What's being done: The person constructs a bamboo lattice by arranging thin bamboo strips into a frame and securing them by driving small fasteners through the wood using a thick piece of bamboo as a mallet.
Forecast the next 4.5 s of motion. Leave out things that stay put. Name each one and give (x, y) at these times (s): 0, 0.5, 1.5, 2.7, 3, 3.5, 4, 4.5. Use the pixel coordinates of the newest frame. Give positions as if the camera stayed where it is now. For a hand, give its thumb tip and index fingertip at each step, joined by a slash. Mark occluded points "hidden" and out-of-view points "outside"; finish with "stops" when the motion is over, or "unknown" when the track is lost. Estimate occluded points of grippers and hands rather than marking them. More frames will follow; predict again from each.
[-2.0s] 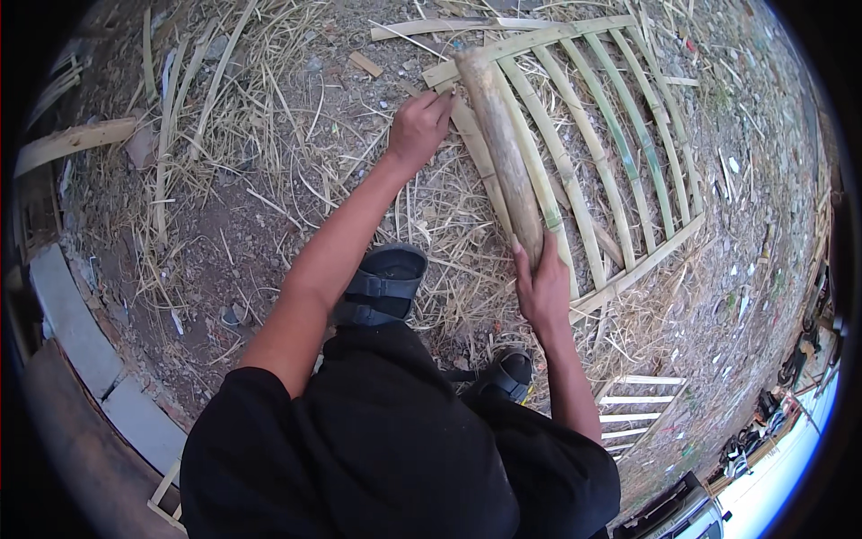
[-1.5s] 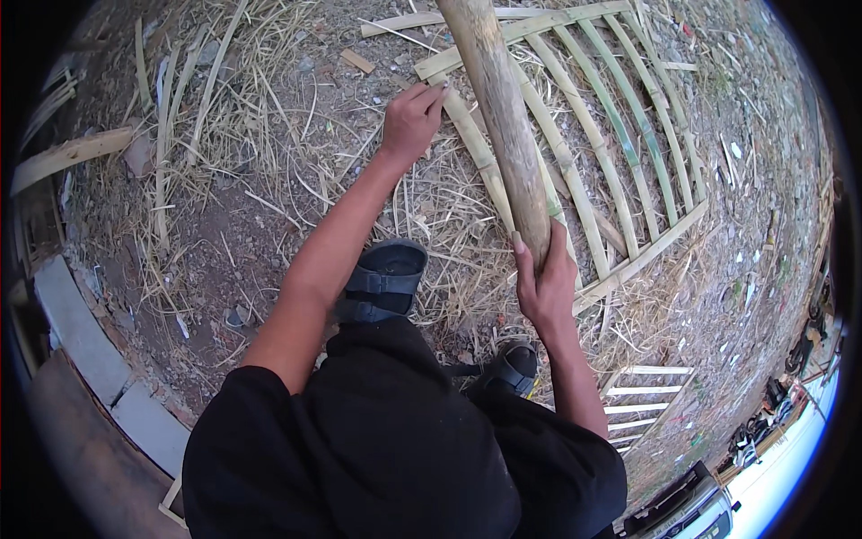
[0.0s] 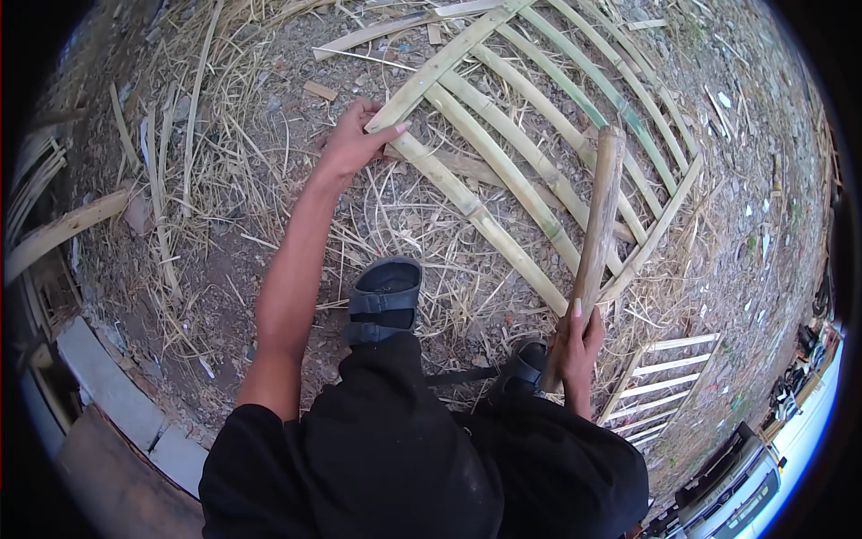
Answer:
thick bamboo mallet stick: (594, 253) (615, 289) (619, 287) (620, 286) (623, 285) (630, 245) (460, 216) (460, 204)
large greenish bamboo lattice frame: (550, 132) (541, 139) (544, 150) stops
left hand: (402, 120)/(392, 113) (400, 143)/(396, 129) (404, 159)/(400, 152) (400, 159)/(397, 148) (406, 162)/(402, 154) (410, 162)/(407, 157) (406, 169)/(405, 167) (405, 169)/(404, 165)
right hand: (577, 306)/(571, 309) (574, 327)/(573, 336) (581, 316)/(588, 320) (581, 313)/(586, 319) (583, 313)/(589, 319) (587, 317)/(604, 317) (496, 306)/(518, 273) (494, 307)/(517, 276)

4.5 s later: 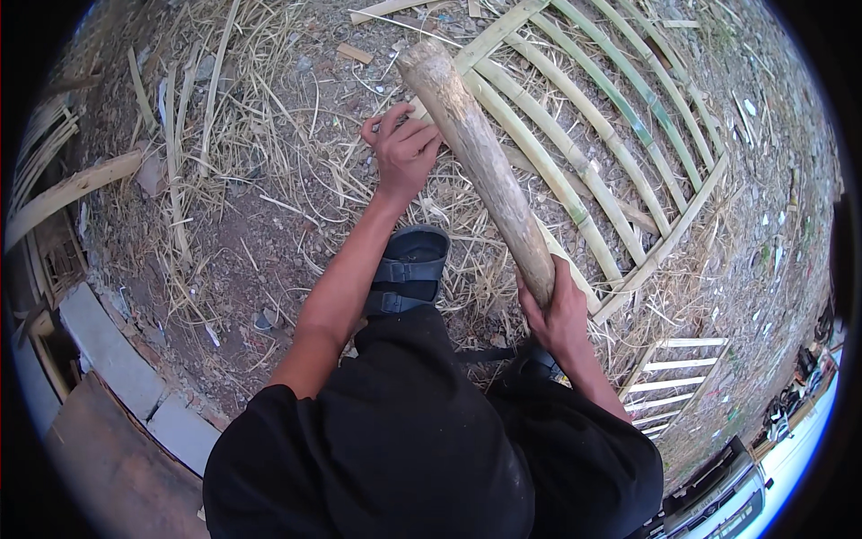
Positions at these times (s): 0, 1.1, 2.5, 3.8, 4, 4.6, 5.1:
thick bamboo mallet stick: (493, 178) (478, 173) (478, 178) (546, 133) (571, 146) (544, 161) (534, 169)
left hand: (439, 139)/(438, 134) (440, 139)/(440, 134) (442, 139)/(442, 122) (445, 131)/(450, 123) (441, 130)/(449, 126) (434, 151)/(448, 107) (432, 142)/(448, 112)
right hand: (520, 285)/(545, 255) (515, 279)/(539, 252) (509, 272)/(532, 243) (531, 262)/(553, 245) (544, 256)/(560, 250) (523, 251)/(536, 245) (518, 254)/(530, 246)

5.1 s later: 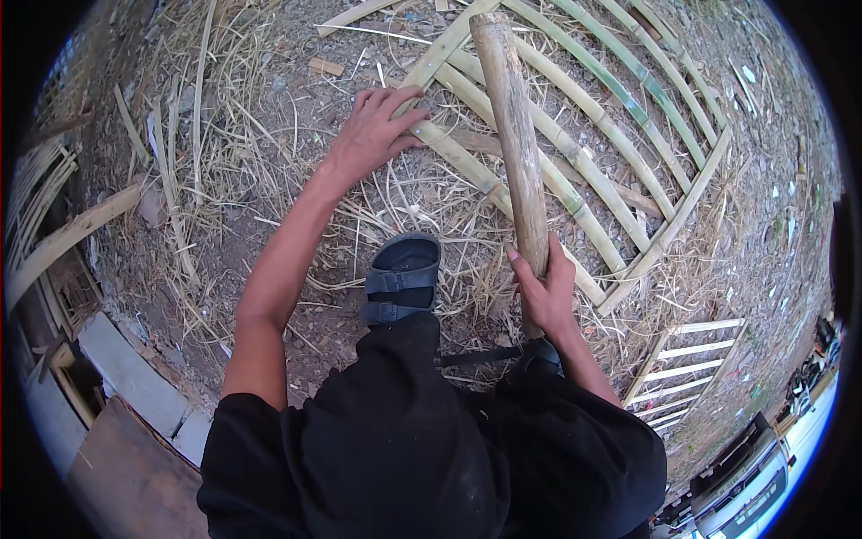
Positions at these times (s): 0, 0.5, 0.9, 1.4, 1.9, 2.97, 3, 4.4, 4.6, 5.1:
thick bamboo mallet stick: (521, 162) (499, 163) (494, 162) (481, 167) (464, 184) (430, 169) (415, 171) (504, 154) (511, 155) (679, 280)
large greenish bamboo lattice frame: (568, 113) (568, 113) (568, 113) (568, 113) (568, 113) (568, 113) (568, 113) (568, 113) (571, 108) (573, 131)
left hand: (415, 144)/(426, 112) (417, 145)/(427, 115) (413, 142)/(423, 113) (413, 141)/(424, 116) (426, 162)/(425, 111) (418, 160)/(412, 104) (418, 160)/(413, 103) (415, 145)/(399, 81) (415, 104)/(380, 66) (420, 123)/(414, 106)
right hand: (512, 252)/(526, 242) (503, 260)/(521, 245) (500, 262)/(518, 247) (500, 265)/(519, 242) (498, 271)/(525, 244) (482, 269)/(507, 247) (479, 270)/(505, 248) (506, 259)/(530, 241) (507, 261)/(530, 246) (638, 302)/(641, 301)

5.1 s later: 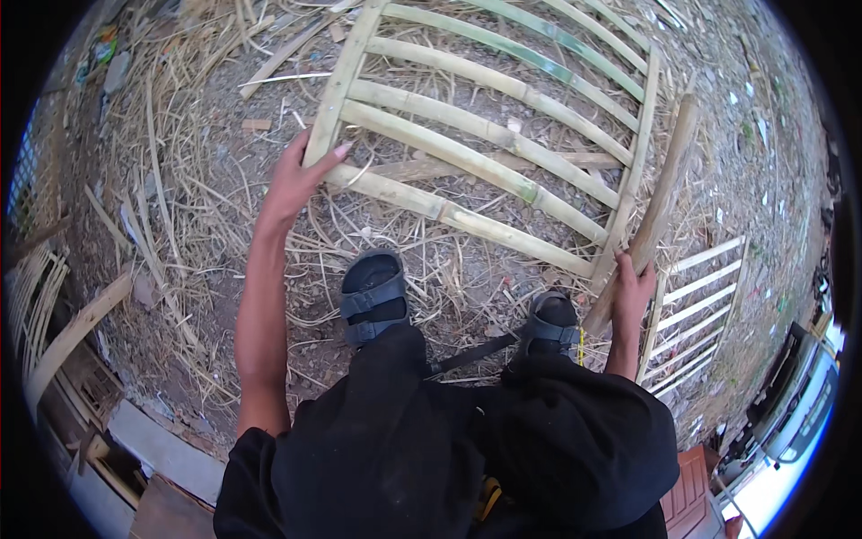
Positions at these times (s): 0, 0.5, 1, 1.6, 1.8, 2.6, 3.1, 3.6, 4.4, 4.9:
thick bamboo mallet stick: (656, 218) (646, 204) (697, 159) (700, 119) (698, 137) (709, 129) (688, 98) (680, 141) (532, 175) (516, 202)
large greenish bamboo lattice frame: (494, 108) (510, 109) (494, 81) (528, 89) (528, 105) (540, 107) (542, 79) (557, 79) stops
left hand: (346, 150)/(341, 136) (340, 158)/(332, 129) (327, 197)/(313, 170) (460, 225)/(441, 214) (466, 238)/(446, 225) (478, 246)/(458, 229) (482, 218)/(463, 199) (506, 172)/(506, 140) (474, 157)/(475, 134) (465, 168)/(461, 124)
right hand: (620, 253)/(625, 251) (623, 224)/(618, 223) (664, 182)/(661, 185) (684, 137)/(683, 142) (682, 157)/(680, 161) (695, 147)/(693, 157) (675, 109)/(678, 118) (659, 169)/(676, 169) (549, 269)/(563, 256) (515, 268)/(507, 250)

